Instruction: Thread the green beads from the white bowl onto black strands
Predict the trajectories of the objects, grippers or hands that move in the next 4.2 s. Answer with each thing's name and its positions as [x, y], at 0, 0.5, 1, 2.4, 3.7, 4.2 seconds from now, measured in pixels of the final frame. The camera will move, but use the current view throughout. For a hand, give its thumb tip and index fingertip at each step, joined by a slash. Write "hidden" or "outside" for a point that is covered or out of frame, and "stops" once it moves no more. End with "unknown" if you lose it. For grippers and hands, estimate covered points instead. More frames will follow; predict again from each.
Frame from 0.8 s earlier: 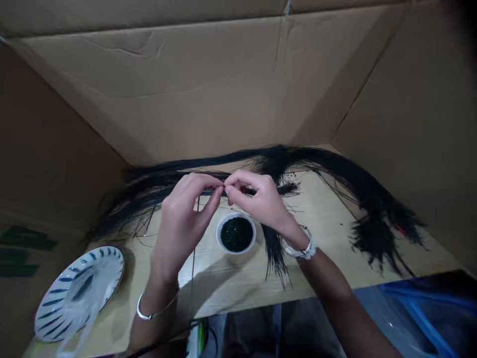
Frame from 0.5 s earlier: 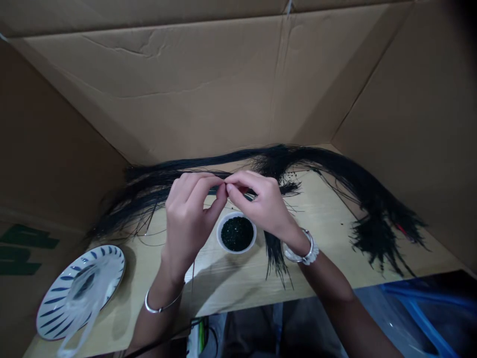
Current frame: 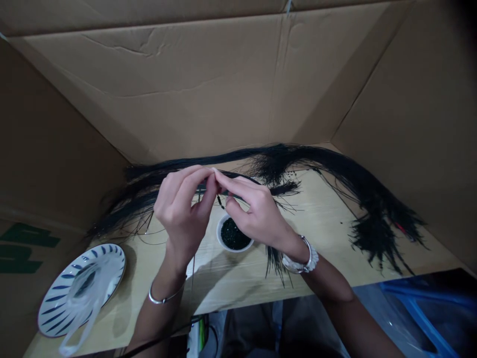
black strand with green beads: [219, 197] [202, 194] [206, 192] [291, 132] hidden hidden
left hand: [212, 180]/[214, 175] [151, 166]/[151, 162] [154, 165]/[153, 160] [231, 192]/[228, 199] [266, 149]/[259, 151] [265, 120]/[263, 125]
right hand: [229, 198]/[202, 168] [209, 204]/[198, 202] [207, 198]/[201, 204] [281, 138]/[267, 142] [393, 179]/[382, 165] [226, 206]/[210, 208]

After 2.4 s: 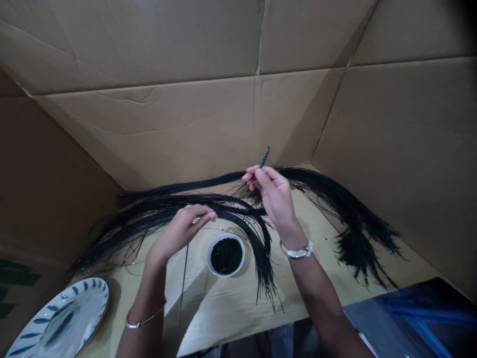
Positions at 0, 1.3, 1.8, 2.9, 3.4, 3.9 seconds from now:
left hand: [218, 216]/[216, 222] [253, 172]/[247, 174] [250, 149]/[248, 152] [207, 135]/[214, 137] [205, 151]/[209, 154] [193, 156]/[200, 160]
right hand: [254, 170]/[245, 172] [364, 195]/[354, 183] [215, 229]/[199, 232] unknown

